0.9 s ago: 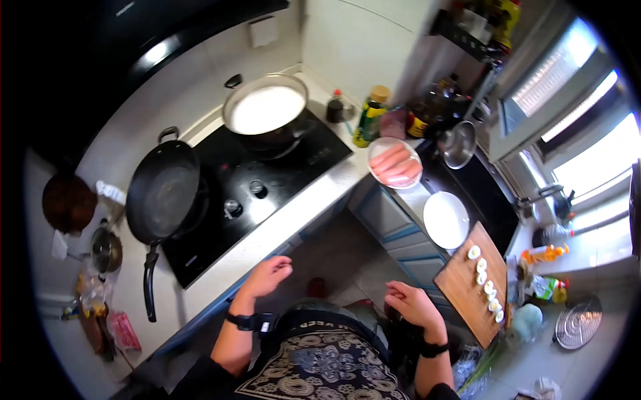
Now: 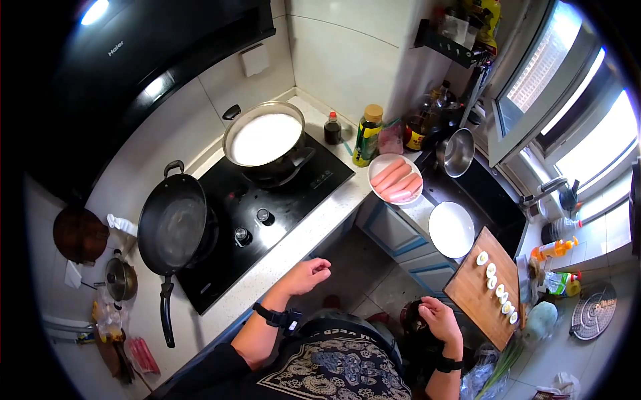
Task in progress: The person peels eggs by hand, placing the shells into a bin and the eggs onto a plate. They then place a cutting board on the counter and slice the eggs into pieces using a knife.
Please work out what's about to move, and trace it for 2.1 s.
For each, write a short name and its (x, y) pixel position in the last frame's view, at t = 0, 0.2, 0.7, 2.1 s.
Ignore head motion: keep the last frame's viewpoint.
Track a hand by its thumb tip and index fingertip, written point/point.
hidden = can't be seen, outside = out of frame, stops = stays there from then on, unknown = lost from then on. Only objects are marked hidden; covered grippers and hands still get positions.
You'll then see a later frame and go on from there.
left hand: (329, 273)/(329, 266) (328, 275)/(328, 269) (326, 267)/(327, 262) (488, 130)/(476, 117)
right hand: (421, 309)/(423, 300) (420, 307)/(422, 299) (434, 297)/(436, 290) (512, 308)/(512, 301)

